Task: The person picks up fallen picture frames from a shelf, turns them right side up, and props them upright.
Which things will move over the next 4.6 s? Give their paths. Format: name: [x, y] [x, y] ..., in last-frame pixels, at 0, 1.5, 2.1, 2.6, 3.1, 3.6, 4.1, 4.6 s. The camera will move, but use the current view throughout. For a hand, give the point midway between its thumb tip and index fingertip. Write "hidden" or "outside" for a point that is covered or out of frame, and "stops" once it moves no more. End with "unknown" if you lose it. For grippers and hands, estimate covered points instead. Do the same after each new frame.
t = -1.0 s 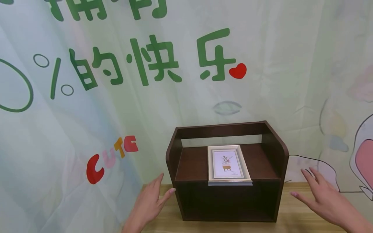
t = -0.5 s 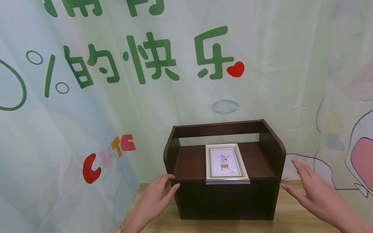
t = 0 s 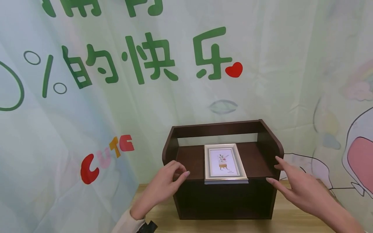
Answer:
gold picture frame with plant print: [224, 162] [224, 163] [224, 163] [224, 161] [223, 154] [223, 151] [222, 146] [221, 144]
left hand: [182, 174] [199, 153] [201, 154] [201, 152] [199, 142] [198, 137] [197, 134] [196, 133]
right hand: [262, 168] [234, 162] [230, 164] [231, 163] [232, 156] [232, 153] [233, 150] [231, 148]

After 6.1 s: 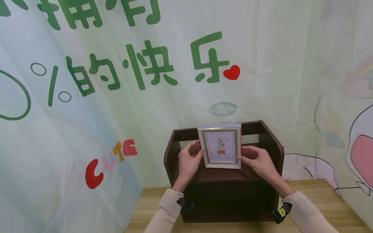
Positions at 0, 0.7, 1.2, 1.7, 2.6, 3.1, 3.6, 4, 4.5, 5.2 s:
gold picture frame with plant print: [221, 146] [219, 148] [216, 148] [216, 149] [214, 149] [215, 149] [215, 149] [214, 148] [216, 149] [220, 149]
left hand: [196, 145] [197, 141] [199, 138] [202, 136] [197, 129] [207, 134] [208, 135] [207, 135] [210, 134] [216, 133]
right hand: [230, 153] [225, 161] [218, 163] [214, 165] [209, 167] [210, 166] [212, 157] [212, 153] [213, 152] [218, 151]

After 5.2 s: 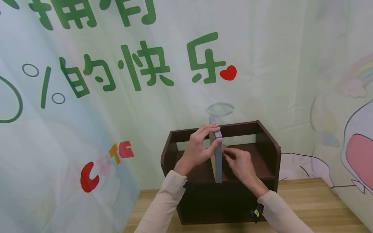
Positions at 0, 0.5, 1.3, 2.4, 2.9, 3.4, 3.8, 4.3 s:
gold picture frame with plant print: [217, 150] [222, 151] [227, 151] [227, 149] [226, 149] stops
left hand: [213, 134] [224, 134] [234, 135] [206, 138] [208, 142] [206, 144] [203, 147] [199, 151]
right hand: [215, 152] [223, 153] [228, 155] [232, 146] [227, 145] [229, 144] [233, 140] [234, 136]

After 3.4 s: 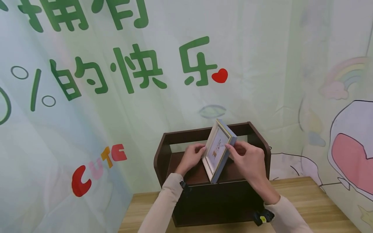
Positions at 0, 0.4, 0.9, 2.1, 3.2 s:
gold picture frame with plant print: [219, 150] [218, 150] [216, 150] [210, 150] [209, 150]
left hand: [199, 145] [197, 149] [192, 152] [187, 162] [175, 155]
right hand: [221, 145] [225, 141] [226, 137] [218, 130] [224, 134]

